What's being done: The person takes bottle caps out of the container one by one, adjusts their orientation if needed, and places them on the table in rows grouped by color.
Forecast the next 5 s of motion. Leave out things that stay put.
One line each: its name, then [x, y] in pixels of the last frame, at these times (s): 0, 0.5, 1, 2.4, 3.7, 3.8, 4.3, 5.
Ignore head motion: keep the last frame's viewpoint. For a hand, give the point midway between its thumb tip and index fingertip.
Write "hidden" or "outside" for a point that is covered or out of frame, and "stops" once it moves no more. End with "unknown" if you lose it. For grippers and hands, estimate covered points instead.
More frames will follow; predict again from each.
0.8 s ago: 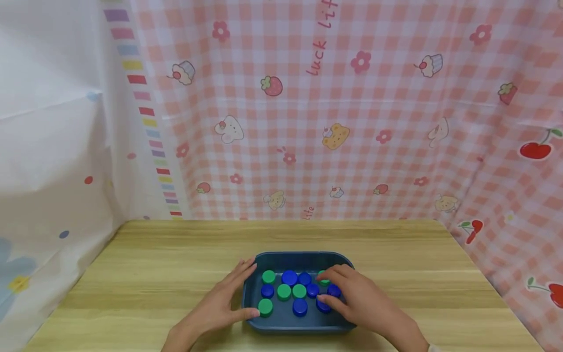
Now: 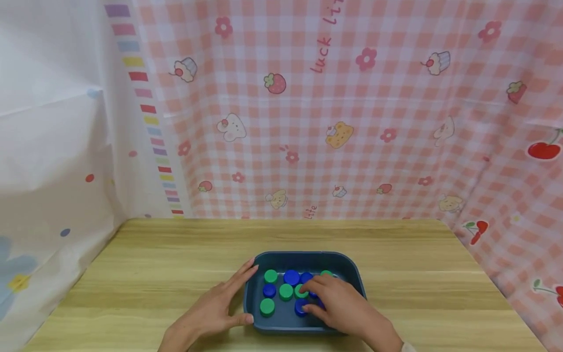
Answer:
blue bottle cap: [301, 307] [302, 307] [301, 309] [304, 309] [278, 330] [275, 336] hidden hidden
right hand: [299, 296] [298, 303] [295, 308] [298, 310] [272, 329] [268, 334] outside outside

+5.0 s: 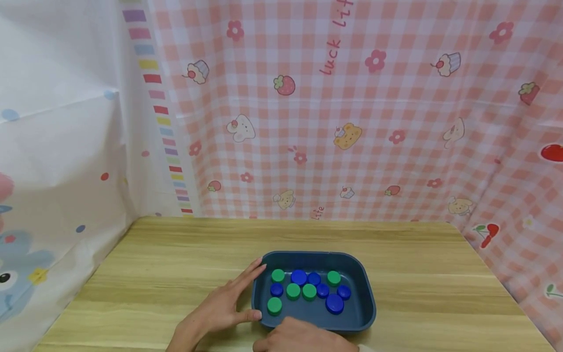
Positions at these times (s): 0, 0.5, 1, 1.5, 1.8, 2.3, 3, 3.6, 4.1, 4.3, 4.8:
right hand: outside outside outside outside outside [271, 339] [284, 317] [299, 299] [305, 294] stops

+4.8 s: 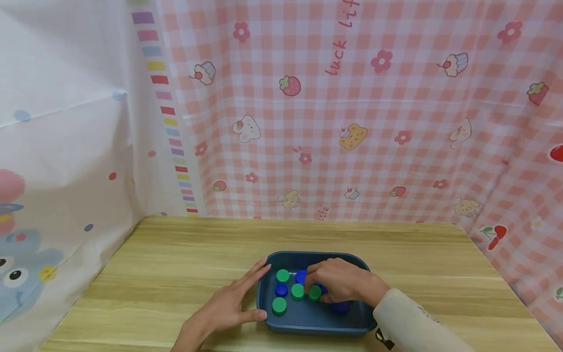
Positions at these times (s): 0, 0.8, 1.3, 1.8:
green bottle cap: [315, 292] [317, 295] [317, 294] [308, 303]
right hand: [310, 292] [311, 294] [311, 294] [301, 304]

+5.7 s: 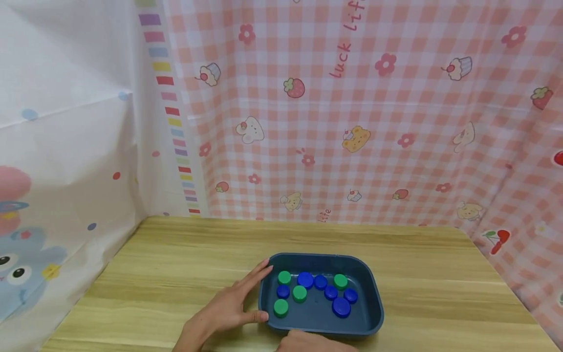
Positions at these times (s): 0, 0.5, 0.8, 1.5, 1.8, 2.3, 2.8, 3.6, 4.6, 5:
large blue bottle cap: [341, 307] [341, 307] [341, 307] [341, 307] [342, 308] [342, 309] [344, 310] [344, 312] [320, 325] [312, 344]

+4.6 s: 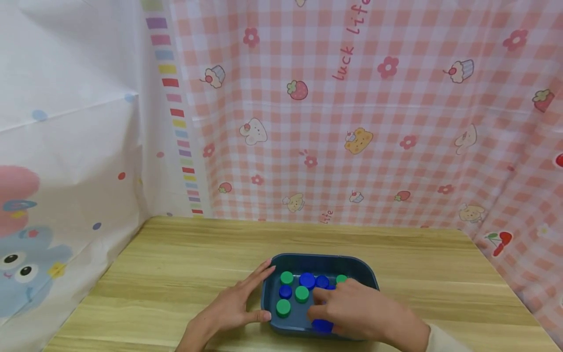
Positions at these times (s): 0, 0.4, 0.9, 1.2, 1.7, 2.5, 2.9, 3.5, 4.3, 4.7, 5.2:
large blue bottle cap: [323, 325] [314, 343] hidden hidden hidden hidden hidden hidden hidden hidden hidden
right hand: [317, 322] [302, 341] outside outside outside outside outside outside outside [303, 335] [326, 307]

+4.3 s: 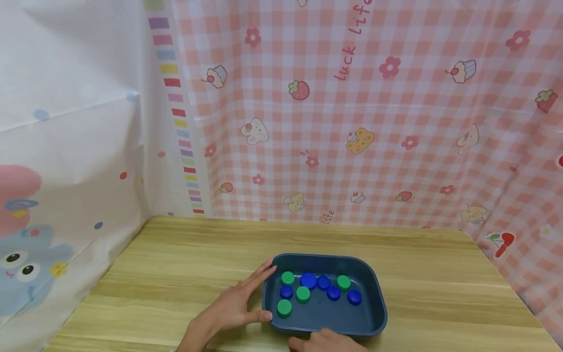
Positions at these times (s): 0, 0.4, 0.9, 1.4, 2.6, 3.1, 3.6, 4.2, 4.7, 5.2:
small blue bottle cap: [355, 297] [355, 297] [355, 297] [355, 297] [354, 299] [355, 300] [353, 301] [350, 305] [344, 309] [337, 318]
right hand: outside [304, 335] [327, 307] [345, 295] [347, 291] [348, 294] [347, 295] [345, 300] [338, 303] [334, 313]

